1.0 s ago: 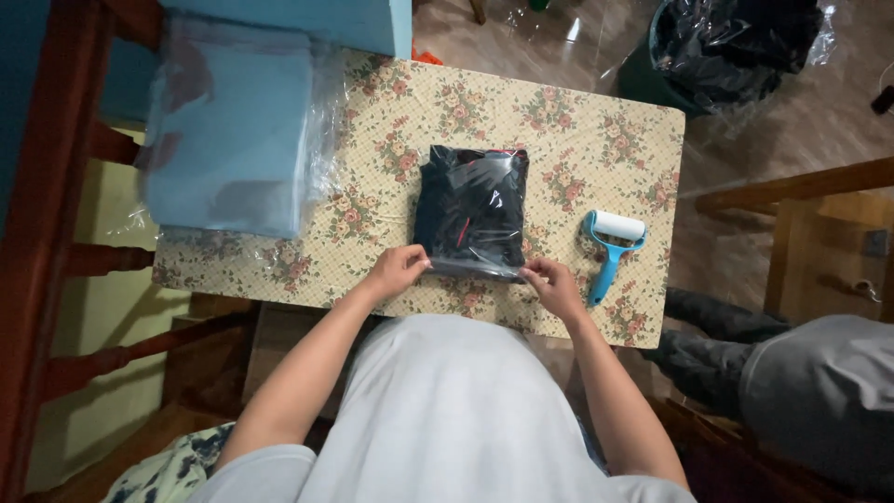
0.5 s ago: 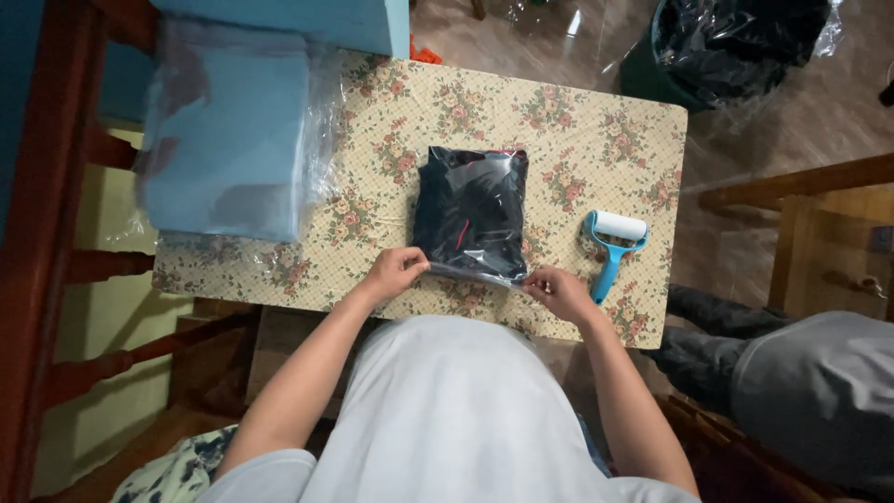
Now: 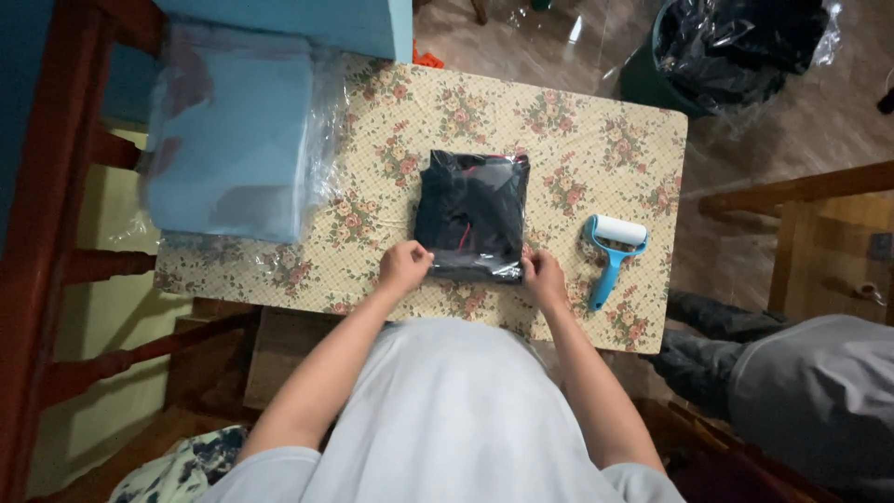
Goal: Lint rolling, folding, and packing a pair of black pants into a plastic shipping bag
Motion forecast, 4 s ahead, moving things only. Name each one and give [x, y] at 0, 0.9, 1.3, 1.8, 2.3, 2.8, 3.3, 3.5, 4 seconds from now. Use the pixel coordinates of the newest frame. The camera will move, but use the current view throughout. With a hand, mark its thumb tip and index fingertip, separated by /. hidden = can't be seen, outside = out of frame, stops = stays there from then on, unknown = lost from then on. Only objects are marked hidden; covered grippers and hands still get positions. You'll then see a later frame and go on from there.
black pants in clear plastic bag: [474, 217] [489, 187] [463, 230] [459, 230] stops
left hand: [427, 255]/[425, 258] [462, 235]/[477, 213] [412, 228]/[417, 234] [399, 237]/[397, 243] [418, 238]/[416, 207] [430, 244]/[417, 207] [428, 246]/[416, 210] [445, 235]/[440, 197] [426, 236]/[410, 203]
right hand: [523, 259]/[527, 261] [568, 227]/[574, 209] [513, 252]/[527, 236] [509, 257]/[542, 216] [463, 233]/[488, 194] [463, 232]/[487, 192] [464, 233]/[486, 195] [463, 228]/[475, 192] [492, 231]/[515, 201]

